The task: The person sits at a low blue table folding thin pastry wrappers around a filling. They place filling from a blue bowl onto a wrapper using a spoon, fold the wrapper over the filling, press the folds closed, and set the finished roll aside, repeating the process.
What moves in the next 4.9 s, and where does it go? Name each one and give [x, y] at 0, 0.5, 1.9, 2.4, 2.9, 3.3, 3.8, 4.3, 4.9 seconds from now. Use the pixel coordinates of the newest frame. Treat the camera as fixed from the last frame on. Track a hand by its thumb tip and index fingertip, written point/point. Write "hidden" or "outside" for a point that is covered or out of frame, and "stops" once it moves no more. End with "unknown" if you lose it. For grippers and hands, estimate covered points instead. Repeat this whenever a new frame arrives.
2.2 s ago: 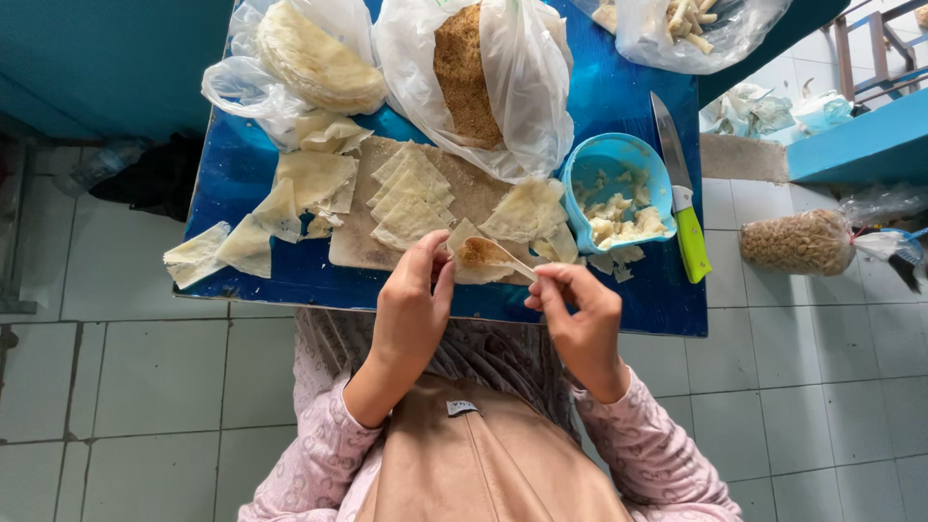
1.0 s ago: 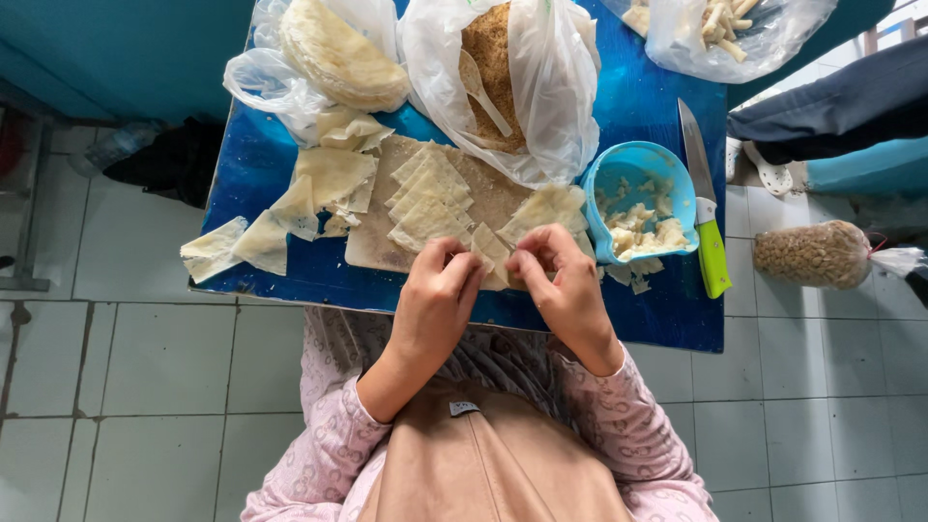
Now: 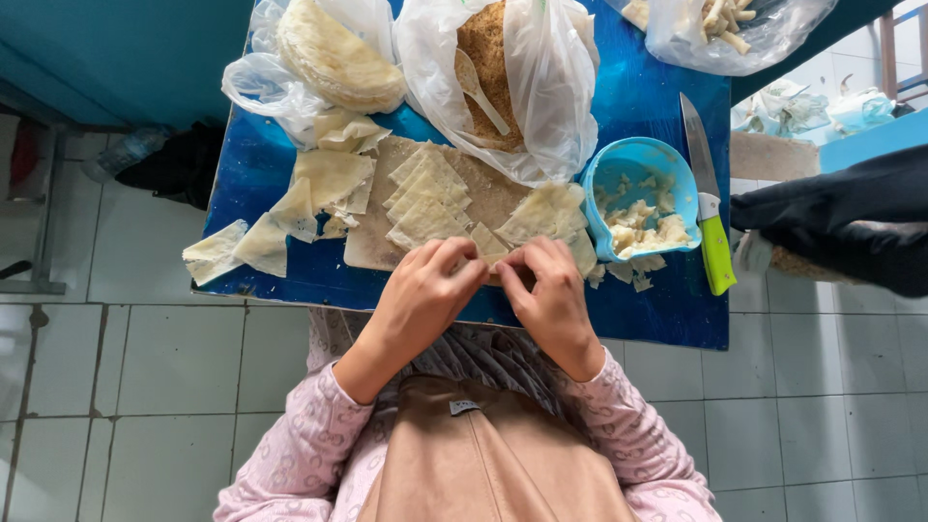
thin triangular pastry wrapper: [428, 223] [428, 223] [428, 223] [428, 223] [428, 223] [428, 223] [428, 223] [436, 233] [477, 249]
left hand: [481, 283]/[482, 267] [476, 274]/[469, 265] [471, 280]/[472, 262] [458, 286]/[470, 250] [467, 298]/[478, 260] [476, 277]/[480, 241] [419, 237]/[413, 209] [400, 211]/[399, 202] [451, 251]/[432, 246]
right hand: [502, 267]/[509, 267] [499, 267]/[501, 263] [490, 280]/[488, 271] [492, 275]/[492, 253] [499, 284]/[498, 256] [496, 273]/[499, 251] [840, 11]/outside [473, 266]/[462, 246] [511, 127]/[514, 127]

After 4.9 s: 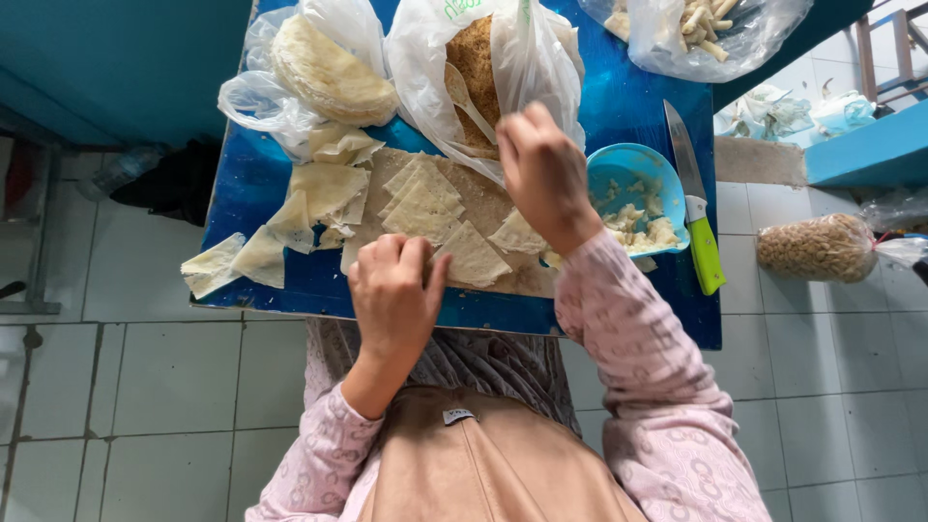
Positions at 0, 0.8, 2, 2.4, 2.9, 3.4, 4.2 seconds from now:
small translucent plastic spoon: [467, 100] [494, 129] [490, 260] [497, 260] [502, 135] [490, 125] [490, 125]
left hand: [446, 259]/[427, 255] [445, 258]/[439, 232] [446, 270]/[438, 239] [451, 265]/[444, 232] [460, 261]/[455, 235] [464, 268]/[456, 263] [456, 277]/[459, 260]
right hand: [501, 137]/[505, 137] [522, 117]/[517, 121] [526, 279]/[525, 270] [533, 268]/[530, 259] [539, 151]/[533, 135] [494, 262]/[503, 257] [486, 284]/[479, 270]

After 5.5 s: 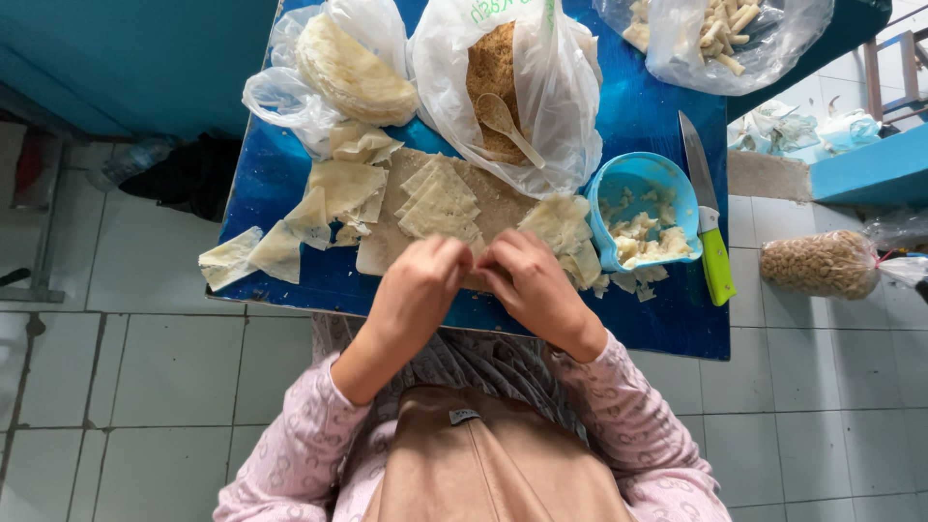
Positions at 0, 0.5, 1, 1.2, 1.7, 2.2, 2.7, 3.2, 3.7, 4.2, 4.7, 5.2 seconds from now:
small translucent plastic spoon: [508, 129] [508, 129] [508, 129] [508, 129] [508, 129] [508, 129] [508, 129] [508, 129] [508, 129] [520, 128] [518, 131] [515, 191]
thin triangular pastry wrapper: [438, 216] [438, 216] [438, 216] [438, 216] [438, 216] [438, 216] [438, 216] [445, 220] [468, 241] stops
left hand: [467, 265]/[465, 259] [459, 287]/[463, 273] [464, 285]/[462, 274] [450, 288]/[460, 249] [464, 283]/[476, 245] [462, 293]/[471, 233] [409, 209]/[390, 166] [411, 209]/[395, 179] [414, 192]/[409, 184] [455, 240]/[446, 234] [447, 254]/[431, 234] [451, 251]/[437, 211]
right hand: [482, 272]/[485, 264] [481, 288]/[482, 274] [480, 285]/[481, 272] [484, 281]/[482, 259] [484, 284]/[483, 268] [488, 277]/[484, 248] [796, 114]/[812, 101] [487, 259]/[475, 238] [527, 237]/[516, 214] [540, 135]/[544, 138] [560, 126]/[559, 131] [569, 190]/[565, 191]

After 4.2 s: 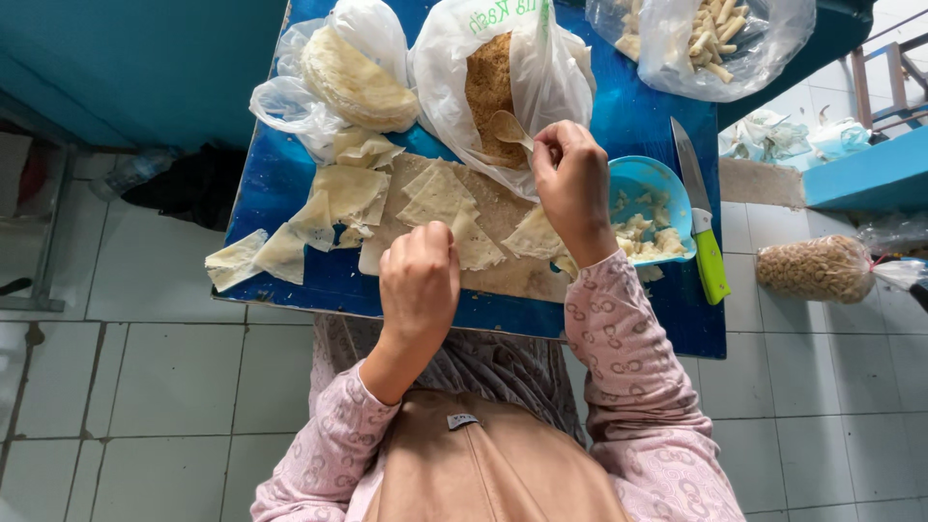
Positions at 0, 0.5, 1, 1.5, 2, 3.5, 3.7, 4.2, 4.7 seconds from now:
small translucent plastic spoon: [518, 135] [515, 138] [513, 197] [471, 260] [503, 139] [514, 147] stops
thin triangular pastry wrapper: [474, 244] [464, 246] [467, 245] [464, 247] [468, 245] [457, 243] [459, 240] [459, 261] [461, 258]
left hand: [455, 244]/[446, 238] [447, 258]/[431, 238] [451, 254]/[437, 215] [436, 253]/[411, 205] [452, 248]/[444, 225] [451, 285]/[451, 254] [446, 267]/[449, 255] [457, 295]/[454, 281] [457, 276]/[449, 272]
right hand: [537, 142]/[541, 145] [556, 134]/[555, 138] [566, 194]/[562, 196] [506, 310]/[495, 289] [515, 187]/[514, 162] [471, 263]/[475, 257] [471, 261]/[476, 254] [472, 281]/[476, 275] [462, 281]/[467, 270]

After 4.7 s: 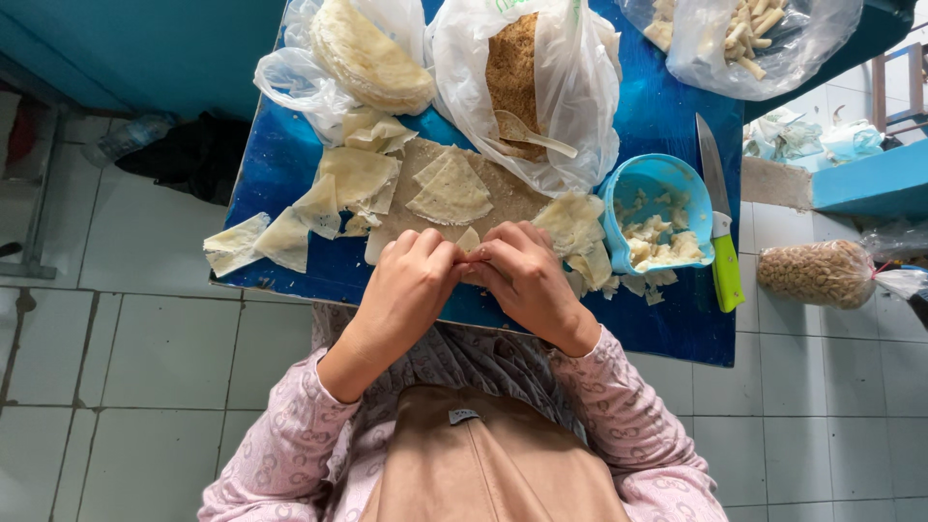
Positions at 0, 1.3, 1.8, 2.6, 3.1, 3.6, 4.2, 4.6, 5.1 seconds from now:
small translucent plastic spoon: [532, 136] [532, 136] [532, 136] [532, 136] [532, 136] [532, 136] [532, 136] [522, 117] [541, 116]
thin triangular pastry wrapper: [468, 249] [464, 251] [460, 247] [467, 255] [528, 194] hidden hidden hidden hidden
thin triangular pastry wrapper: [450, 197] [450, 197] [450, 197] [450, 197] [450, 197] [450, 197] [450, 197] [480, 230] [474, 236]
left hand: [463, 267]/[455, 262] [454, 271]/[461, 244] [446, 263]/[452, 232] [446, 265]/[458, 233] [420, 194]/[406, 154] [414, 198]/[428, 169] [419, 198]/[420, 161] [462, 223]/[452, 216] [460, 232]/[431, 175]
right hand: [468, 273]/[474, 261] [470, 275]/[470, 261] [473, 258]/[470, 243] [477, 264]/[470, 245] [545, 212]/[547, 203] [565, 173]/[560, 170] [546, 186]/[544, 166] [543, 118]/[547, 121] [577, 120]/[575, 128]

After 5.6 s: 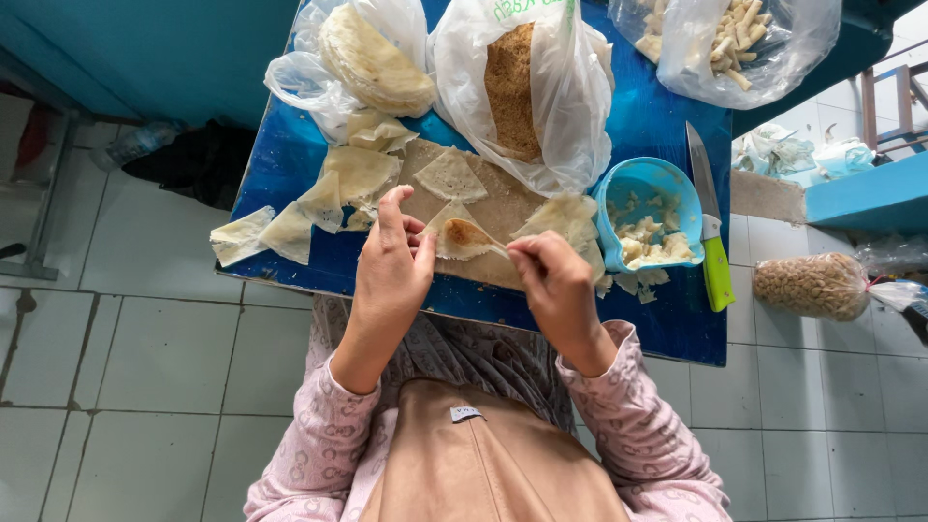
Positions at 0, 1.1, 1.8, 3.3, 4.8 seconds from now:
small translucent plastic spoon: [486, 241] [524, 124] stops
left hand: [432, 234]/[407, 189] [450, 241]/[442, 236] [447, 264]/[446, 243] [431, 278]/[444, 255] [440, 263]/[443, 253]
right hand: [515, 254]/[516, 247] [488, 232]/[487, 227] [469, 266]/[466, 251] [473, 270]/[474, 262] [470, 255]/[473, 250]

